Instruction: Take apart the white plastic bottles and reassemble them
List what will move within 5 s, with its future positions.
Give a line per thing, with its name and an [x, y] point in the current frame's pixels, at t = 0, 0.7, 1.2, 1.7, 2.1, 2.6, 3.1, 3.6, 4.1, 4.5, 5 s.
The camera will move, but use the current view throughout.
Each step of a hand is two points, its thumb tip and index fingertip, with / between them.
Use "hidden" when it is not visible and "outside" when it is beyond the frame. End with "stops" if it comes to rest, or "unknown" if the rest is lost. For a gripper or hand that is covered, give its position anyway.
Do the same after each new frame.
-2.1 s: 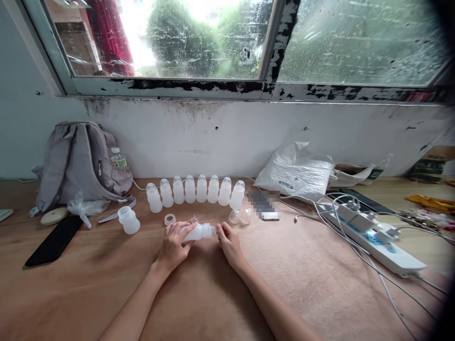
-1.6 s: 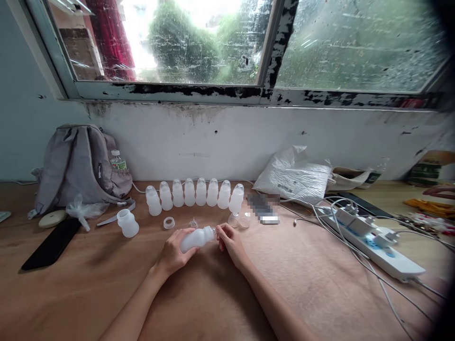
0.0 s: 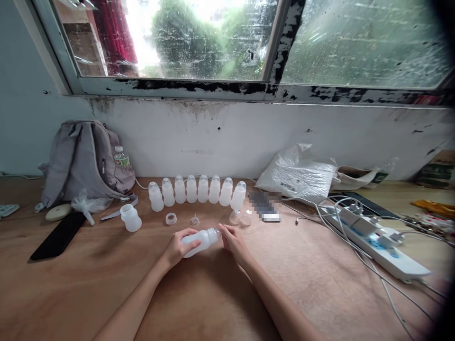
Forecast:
white plastic baby bottle: [198, 242] [203, 242] [203, 241] [203, 239] [204, 242] [199, 237] [203, 241] [206, 249] [203, 247] [204, 247] [211, 255]
white screw collar with clear teat: [213, 235] [214, 233] [214, 230] [213, 228] [216, 234] [211, 230] [216, 236] [221, 241] [218, 238] [218, 239] [223, 246]
clear dome bottle cap: [235, 218] [235, 218] [235, 218] [235, 218] [235, 221] [232, 223] [226, 233] [227, 238] [226, 236] [224, 236] [227, 244]
left hand: [200, 241]/[199, 237] [209, 250]/[207, 233] [210, 249]/[206, 233] [208, 248]/[205, 230] [204, 250]/[204, 231] [200, 246]/[200, 227] [206, 252]/[206, 231] [209, 256]/[211, 241] [207, 250]/[210, 243] [208, 255]/[208, 237] [214, 263]/[213, 243]
right hand: [219, 224]/[225, 237] [217, 228]/[212, 223] [216, 228]/[211, 223] [216, 231]/[211, 220] [237, 218]/[236, 209] [239, 215]/[236, 221] [232, 221]/[229, 230] [237, 225]/[230, 234] [237, 227]/[229, 228] [233, 227]/[225, 229] [230, 226]/[226, 235]

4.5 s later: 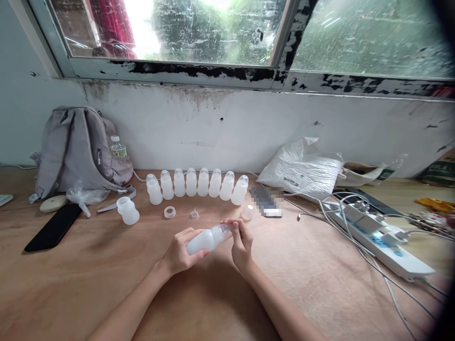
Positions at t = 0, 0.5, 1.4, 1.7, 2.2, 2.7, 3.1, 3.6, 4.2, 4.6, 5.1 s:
white plastic baby bottle: [203, 242] [210, 249] [204, 228] [193, 218] [191, 219] [175, 210] [142, 198] stops
white screw collar with clear teat: [218, 234] [223, 241] [212, 216] [197, 204] [190, 208] hidden hidden hidden hidden hidden hidden
clear dome bottle cap: [225, 231] [228, 239] [216, 211] [199, 200] [190, 205] [171, 193] [138, 185] stops
white screw collar ring: [170, 212] [170, 212] [170, 212] [170, 212] [170, 212] [170, 212] [170, 212] [170, 212] [173, 213] [183, 215] [193, 223]
clear silicone teat: [194, 214] [194, 214] [194, 214] [194, 214] [194, 214] [194, 214] [194, 214] [194, 214] [194, 214] [193, 215] [198, 228]
left hand: [207, 251]/[208, 232] [214, 258]/[213, 238] [199, 233]/[200, 219] [191, 225]/[189, 215] [193, 224]/[180, 210] [175, 194]/[172, 188] [142, 183]/[138, 180] [141, 184]/[135, 176] [178, 217]/[177, 210] [186, 220]/[183, 208] [194, 229]/[195, 219]
right hand: [235, 223]/[226, 224] [231, 221]/[227, 230] [233, 213]/[223, 214] [221, 219]/[214, 223] [217, 222]/[212, 229] [217, 224]/[212, 232] [215, 224]/[212, 232] [215, 224]/[211, 231] [207, 230]/[203, 227] [196, 227]/[189, 219] [203, 239]/[193, 235]

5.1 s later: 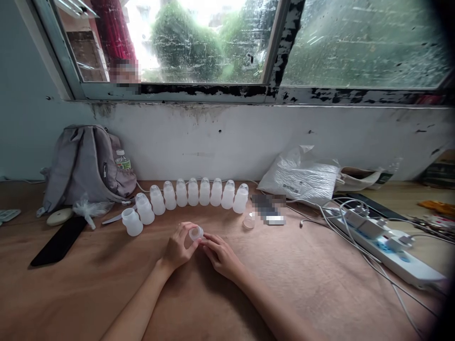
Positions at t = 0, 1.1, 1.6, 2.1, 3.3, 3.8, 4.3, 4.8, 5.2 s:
white plastic baby bottle: [132, 223] [132, 223] [132, 223] [132, 223] [129, 222] [178, 230] [199, 234] [202, 238] [202, 242]
white screw collar ring: [196, 233] [202, 241] [212, 238] [214, 243] [206, 240] [210, 233] [217, 231] [217, 234] [217, 238]
clear silicone teat: [200, 238] [204, 242] [212, 239] [214, 244] [212, 240] [214, 235] [222, 232] [222, 234] [223, 237]
left hand: [197, 239]/[198, 228] [199, 234]/[202, 238] [208, 243]/[211, 237] [208, 249]/[212, 247] [144, 219]/[115, 211] [183, 235]/[175, 221] [202, 241]/[197, 225] [202, 245]/[200, 231] [206, 251]/[204, 234]
right hand: [206, 249]/[196, 244] [213, 248]/[206, 236] [215, 240]/[217, 241] [216, 246]/[215, 239] [216, 234]/[216, 247] [218, 234]/[216, 235] [226, 229]/[224, 228] [224, 229]/[222, 231] [225, 228]/[232, 242]

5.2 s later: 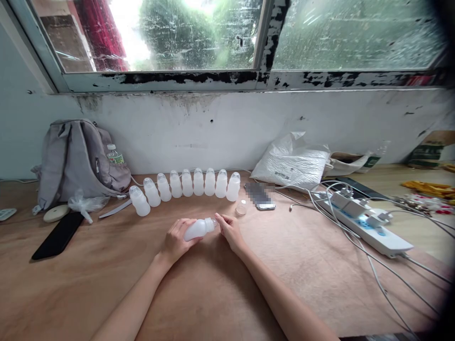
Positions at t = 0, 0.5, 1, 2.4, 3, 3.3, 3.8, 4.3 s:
white plastic baby bottle: [196, 229] [195, 230] [196, 232] [199, 233] [198, 231] [198, 231] [203, 239] [208, 245]
white screw collar ring: [210, 224] [208, 225] [209, 226] [210, 225] [207, 223] [208, 223] [212, 229] [217, 236]
clear dome bottle cap: [241, 207] [241, 207] [241, 207] [240, 210] [216, 216] [213, 219] [217, 223] [224, 232]
left hand: [200, 237]/[197, 221] [199, 236]/[196, 221] [200, 239]/[198, 224] [201, 240]/[198, 224] [200, 239]/[197, 222] [201, 240]/[198, 224] [206, 247]/[202, 230] [208, 254]/[207, 232]
right hand: [217, 215]/[224, 228] [216, 217]/[224, 228] [214, 218]/[222, 227] [238, 208]/[241, 198] [222, 214]/[221, 208] [217, 219]/[218, 212] [221, 224]/[221, 216] [227, 236]/[229, 225]

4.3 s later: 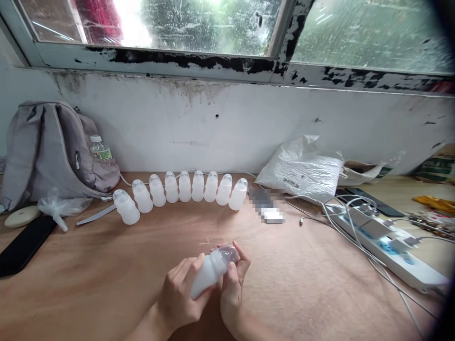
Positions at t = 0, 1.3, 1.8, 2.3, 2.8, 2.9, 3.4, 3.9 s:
white plastic baby bottle: [208, 274] [204, 275] [204, 277] [205, 269] [202, 257] [201, 255] [194, 254] [152, 247]
white screw collar ring: [219, 261] [220, 271] [222, 274] [220, 266] [217, 255] [215, 251] [204, 249] hidden
clear dome bottle cap: [228, 256] [231, 270] [232, 273] [231, 266] [225, 251] [223, 247] [211, 244] [143, 238]
left hand: [207, 285]/[207, 257] [202, 283]/[211, 261] [201, 284]/[211, 263] [204, 279]/[209, 254] [201, 274]/[204, 244] [198, 267]/[202, 243] [190, 263]/[192, 243] [158, 255]/[152, 239]
right hand: [233, 263]/[234, 247] [219, 237]/[216, 259] [221, 236]/[219, 263] [230, 228]/[221, 246] [221, 234]/[219, 246] [221, 233]/[221, 245] [221, 232]/[220, 241] [219, 236]/[218, 242]

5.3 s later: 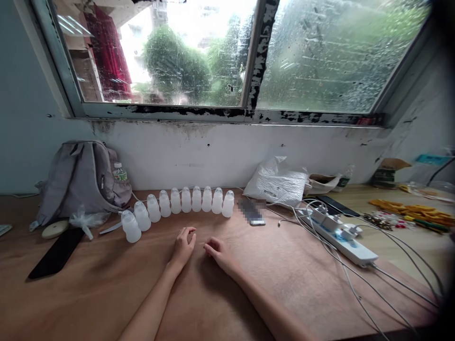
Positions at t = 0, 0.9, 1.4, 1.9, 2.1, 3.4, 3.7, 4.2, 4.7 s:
white plastic baby bottle: [228, 205] [229, 208] [202, 235] [203, 244] [201, 243] [204, 241] [201, 237] [200, 241] [193, 244]
clear dome bottle cap: [230, 195] [234, 202] [210, 211] [212, 215] [212, 214] [238, 224] stops
left hand: [194, 235]/[197, 231] [194, 233]/[195, 231] [207, 240]/[204, 230] [201, 235]/[212, 240] [198, 234]/[212, 242] [208, 246]/[206, 234] [206, 241]/[205, 238] [207, 243]/[205, 244] [189, 241]/[202, 247]
right hand: [205, 245]/[207, 249] [229, 202]/[234, 194] [205, 209]/[206, 209] [209, 207]/[210, 208] [211, 206]/[211, 208] [236, 226]/[235, 220] [228, 220]/[230, 216] [196, 220]/[198, 221] [206, 225]/[197, 220]

